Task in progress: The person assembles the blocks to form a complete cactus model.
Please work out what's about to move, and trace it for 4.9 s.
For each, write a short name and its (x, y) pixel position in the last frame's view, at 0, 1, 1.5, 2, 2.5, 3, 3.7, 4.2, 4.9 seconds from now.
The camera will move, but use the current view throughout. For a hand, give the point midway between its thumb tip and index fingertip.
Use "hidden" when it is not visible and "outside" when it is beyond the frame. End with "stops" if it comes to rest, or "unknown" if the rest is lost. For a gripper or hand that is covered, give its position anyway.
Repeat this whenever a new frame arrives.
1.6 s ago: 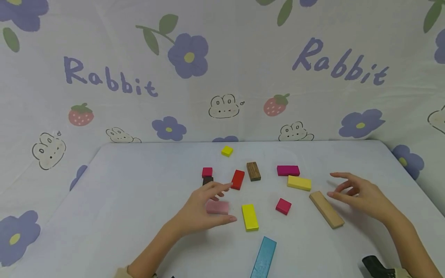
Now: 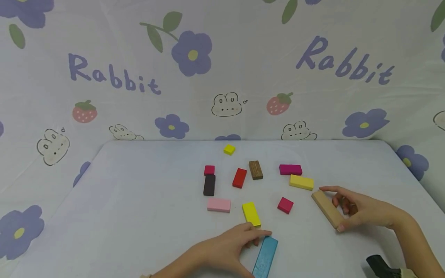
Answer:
long blue block: (265, 259) (262, 252) (257, 225) (260, 203) (261, 196) (261, 197) (256, 199) stops
long natural wood block: (328, 209) (327, 207) (320, 196) (303, 199) (289, 216) (277, 231) (265, 240) (263, 240) (261, 239)
left hand: (266, 244) (264, 239) (259, 216) (261, 196) (262, 189) (262, 191) (256, 193) stops
right hand: (321, 201) (321, 200) (312, 189) (297, 193) (285, 209) (274, 222) (264, 231) stops

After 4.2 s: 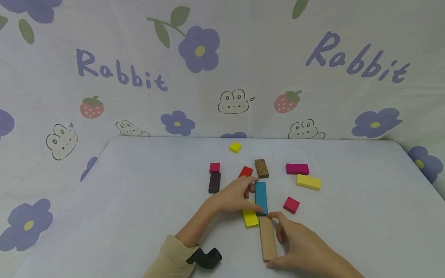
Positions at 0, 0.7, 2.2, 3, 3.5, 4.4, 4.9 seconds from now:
bright yellow rectangular block: (250, 216) (250, 216) (250, 216) (250, 216) (250, 214) (238, 198) (237, 196)
left hand: (261, 189) (263, 190) (261, 189) (265, 197) (263, 208) (246, 191) (264, 199)
right hand: (265, 230) (269, 231) (269, 231) (282, 211) (295, 187) (302, 176) (303, 168)

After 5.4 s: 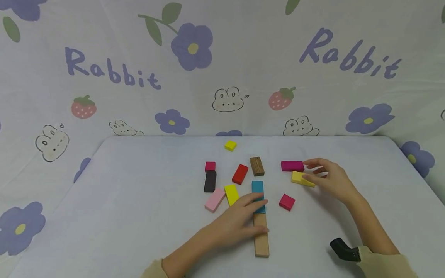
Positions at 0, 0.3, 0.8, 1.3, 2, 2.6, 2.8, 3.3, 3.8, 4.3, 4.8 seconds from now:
long natural wood block: (261, 235) (261, 235) (262, 237) (262, 245) stops
pale yellow block: (303, 179) (304, 179) (304, 178) (304, 177) (296, 180) (283, 188) (281, 190) (277, 193) stops
small crimson square block: (287, 202) (287, 202) (287, 202) (287, 202) (287, 202) (286, 203) (285, 206) (284, 209) stops
left hand: (268, 208) (268, 212) (269, 214) (270, 220) (268, 214) stops
right hand: (299, 167) (299, 172) (299, 175) (299, 175) (292, 178) (281, 183) (278, 186) (274, 189) (273, 190) (273, 190) (279, 188)

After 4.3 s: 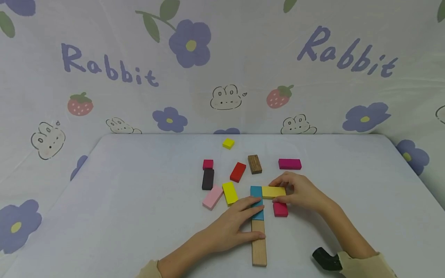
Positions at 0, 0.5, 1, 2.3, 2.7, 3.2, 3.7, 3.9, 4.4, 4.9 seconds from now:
small crimson square block: (280, 209) (281, 210) (281, 210) (280, 205) (277, 193) (270, 181) (261, 176) (260, 177) (260, 178) (257, 179)
right hand: (271, 188) (276, 186) (280, 198) (279, 199) (277, 188) (272, 179) (264, 174) (262, 174) stops

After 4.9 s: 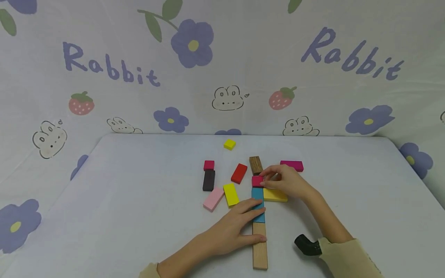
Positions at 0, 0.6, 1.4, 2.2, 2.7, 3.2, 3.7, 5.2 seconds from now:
magenta rectangular block: (293, 165) (293, 165) (293, 165) (293, 165) (291, 166) (292, 167) (288, 171) (283, 180)
right hand: (261, 177) (261, 179) (262, 178) (286, 157) (288, 160) (288, 165) (287, 164) (283, 173)

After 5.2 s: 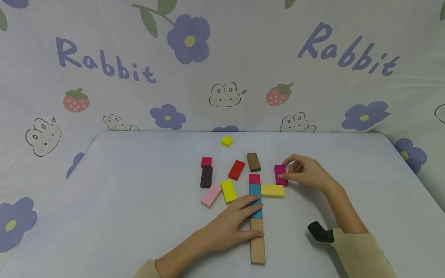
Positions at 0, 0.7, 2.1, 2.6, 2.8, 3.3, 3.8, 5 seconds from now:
brown wood-grain block: (254, 161) (254, 161) (254, 161) (254, 161) (254, 161) (253, 162) (253, 162) (271, 150)
right hand: (280, 169) (280, 170) (275, 160) (262, 158) (258, 159) (254, 159) (254, 160) (269, 149)

